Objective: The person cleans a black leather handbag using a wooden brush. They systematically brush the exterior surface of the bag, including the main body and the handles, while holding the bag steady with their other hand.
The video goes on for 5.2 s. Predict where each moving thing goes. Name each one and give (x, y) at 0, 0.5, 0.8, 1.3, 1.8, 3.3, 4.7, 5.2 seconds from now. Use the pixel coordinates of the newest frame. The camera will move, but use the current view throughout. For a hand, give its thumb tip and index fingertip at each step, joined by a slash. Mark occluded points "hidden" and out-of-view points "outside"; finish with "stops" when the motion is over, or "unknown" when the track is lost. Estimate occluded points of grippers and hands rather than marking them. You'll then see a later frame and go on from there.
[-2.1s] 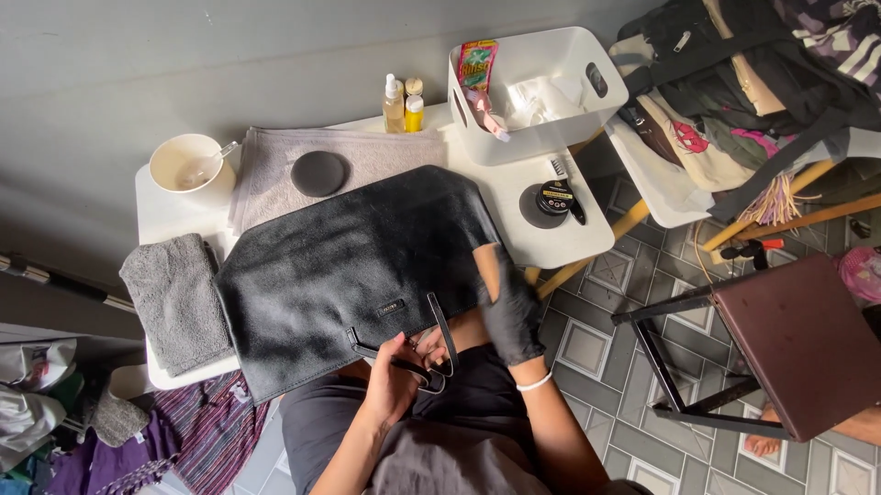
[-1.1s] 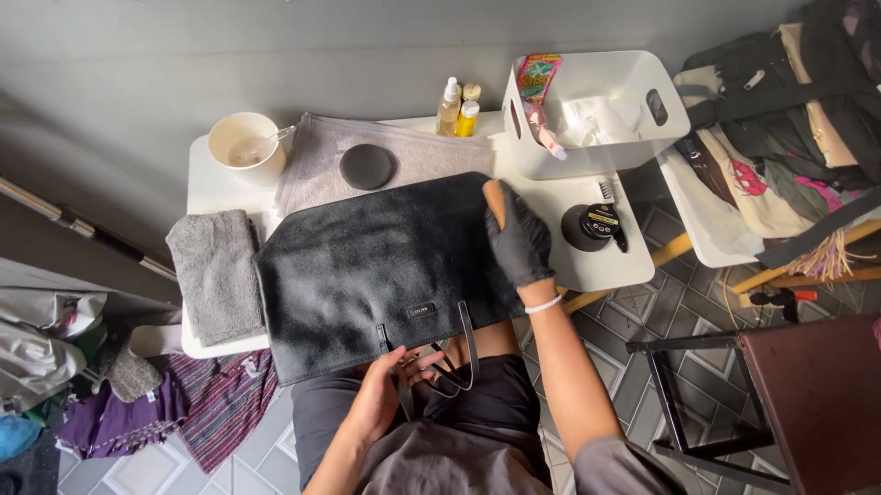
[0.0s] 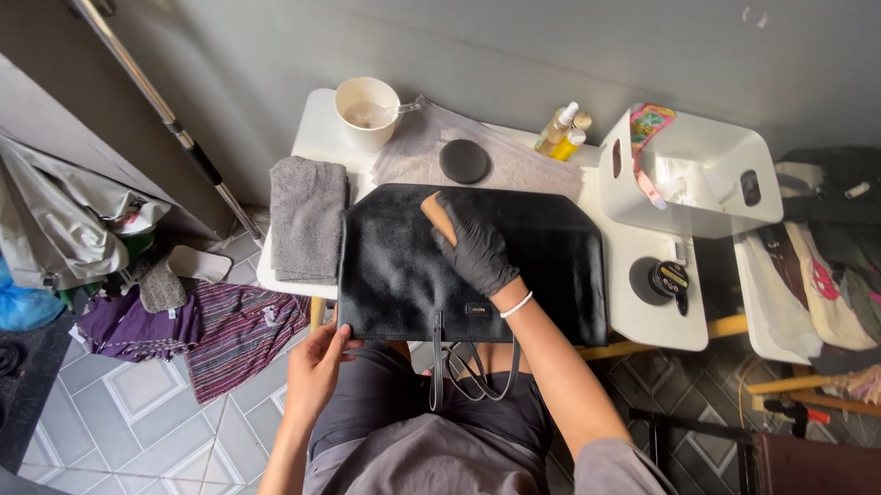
wooden brush: (439, 217) (363, 244) (377, 198) (387, 194) (375, 220) (392, 224) (425, 240) (431, 226)
left hand: (345, 331)/(352, 323) (346, 329)/(347, 317) (348, 328)/(351, 313) (351, 321)/(346, 312) (351, 337)/(341, 310) (358, 334)/(338, 306) (369, 349)/(339, 313) (366, 351)/(363, 348)
right hand: (435, 232)/(440, 195) (369, 261)/(361, 221) (381, 214)/(380, 173) (388, 214)/(389, 174) (378, 234)/(376, 197) (391, 239)/(392, 203) (422, 256)/(432, 226) (427, 241)/(439, 208)

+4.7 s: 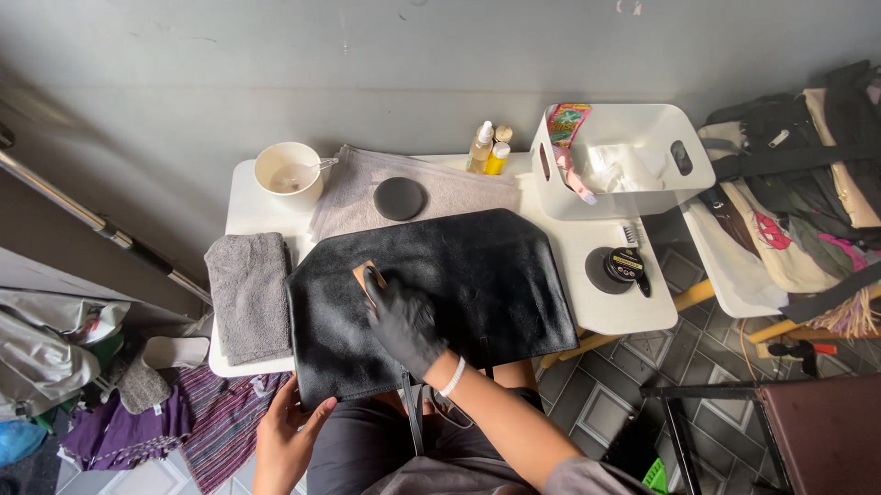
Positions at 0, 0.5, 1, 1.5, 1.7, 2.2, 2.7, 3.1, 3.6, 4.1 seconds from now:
wooden brush: (368, 282) (371, 266) (398, 296) (416, 309) (426, 296) (427, 297) (427, 237) (452, 294) (450, 296) (438, 241)
black leather handbag: (432, 300) (435, 303) (415, 298) (419, 301) (421, 299) (420, 300) stops
left hand: (335, 405)/(300, 375) (336, 406)/(335, 403) (353, 405)/(370, 399) (363, 401)/(379, 395) (367, 401)/(380, 393) (367, 398)/(383, 396) (377, 393)/(391, 390) (384, 390)/(390, 385) (388, 392)/(397, 394) (387, 388)/(404, 395)
right hand: (370, 298)/(370, 268) (371, 281)/(373, 248) (399, 313)/(402, 278) (412, 330)/(418, 293) (423, 311)/(429, 279) (423, 318)/(430, 282) (421, 256)/(433, 219) (447, 312)/(459, 277) (441, 319)/(452, 283) (432, 253)/(447, 220)

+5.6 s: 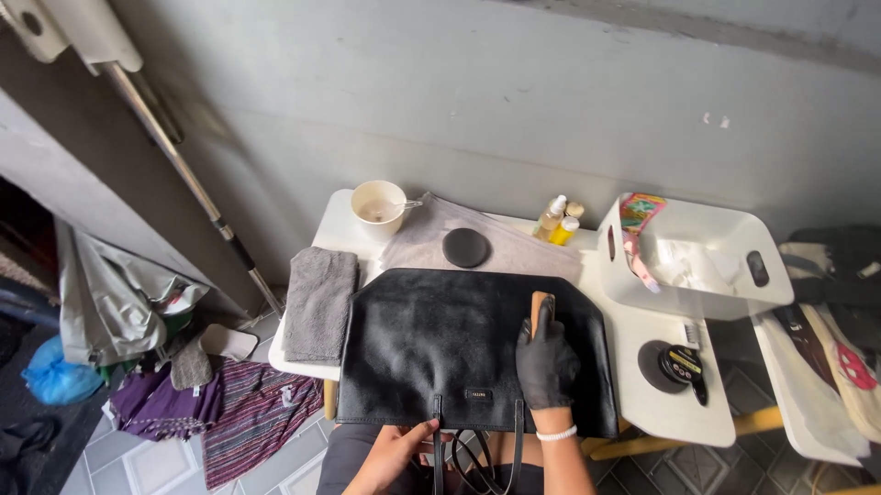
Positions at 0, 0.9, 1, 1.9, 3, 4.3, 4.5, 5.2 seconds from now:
wooden brush: (540, 312) (559, 359) (564, 374) (582, 357) (586, 362) (588, 335) (597, 367) (582, 335)
right hand: (528, 323)/(551, 297) (547, 372)/(572, 342) (552, 396)/(578, 361) (570, 368)/(601, 340) (575, 373)/(605, 348) (581, 354)/(601, 324) (590, 385)/(611, 355) (575, 352)/(595, 322)

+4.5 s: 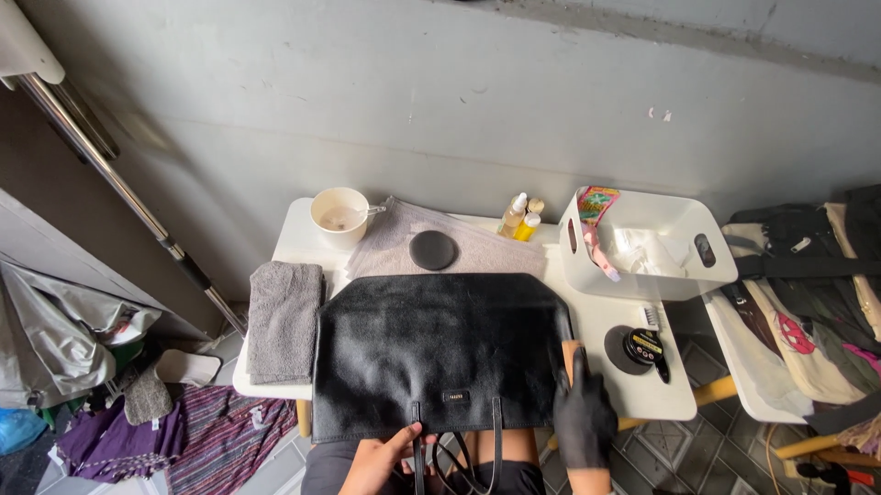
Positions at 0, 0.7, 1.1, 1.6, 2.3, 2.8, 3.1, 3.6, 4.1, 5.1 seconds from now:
wooden brush: (570, 362) (555, 331) (551, 329) (541, 388) (536, 390) (511, 348) (500, 353) (483, 392) (455, 327) (430, 377)
right hand: (564, 379)/(583, 349) (549, 347)/(567, 318) (543, 341)/(563, 318) (532, 404)/(554, 376) (525, 402)/(549, 376) (509, 364)/(522, 324) (493, 370)/(505, 329) (476, 418)/(493, 375) (452, 341)/(462, 300) (431, 406)/(435, 358)

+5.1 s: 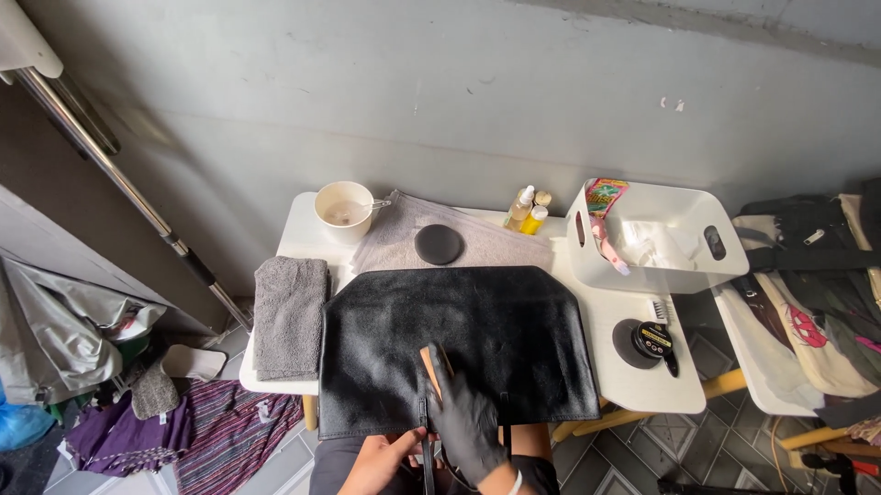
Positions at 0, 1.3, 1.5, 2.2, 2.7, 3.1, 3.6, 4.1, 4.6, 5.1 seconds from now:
wooden brush: (434, 368) (407, 369) (386, 329) (358, 348) (356, 384) (392, 376) (371, 358) (356, 317) (386, 322) (439, 370)
left hand: (418, 434)/(429, 445) (351, 430)/(374, 414) (337, 416)/(375, 398) (327, 412)/(377, 397) (320, 415)/(376, 403) (325, 412)/(380, 398) (331, 412)/(378, 394) (343, 408)/(379, 395) (351, 409)/(380, 398) (358, 406)/(380, 405)
right hand: (434, 397)/(438, 349) (413, 388)/(407, 339) (384, 345)/(384, 303) (367, 372)/(358, 322) (359, 399)/(349, 354) (396, 391)/(382, 349) (376, 374)/(368, 337) (365, 336)/(359, 296) (391, 341)/(380, 305) (446, 392)/(443, 348)

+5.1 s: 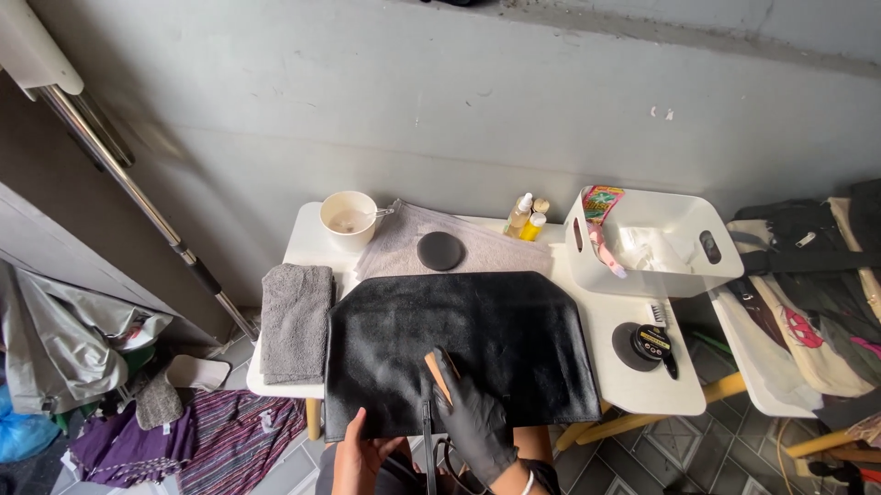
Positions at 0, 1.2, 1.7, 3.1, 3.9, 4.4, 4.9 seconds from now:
wooden brush: (439, 375) (403, 322) (425, 343) (420, 311) (429, 313) (454, 338) (493, 368)
left hand: (359, 411)/(380, 410) (377, 416)/(382, 409) (377, 416)/(361, 403) (375, 412)/(388, 411) (374, 414)/(382, 406) (378, 413)/(384, 410) (370, 410)/(387, 407)
right hand: (446, 397)/(443, 353) (406, 345)/(400, 299) (427, 362)/(422, 316) (421, 323)/(423, 286) (430, 329)/(431, 290) (454, 355)/(457, 319) (493, 389)/(503, 343)

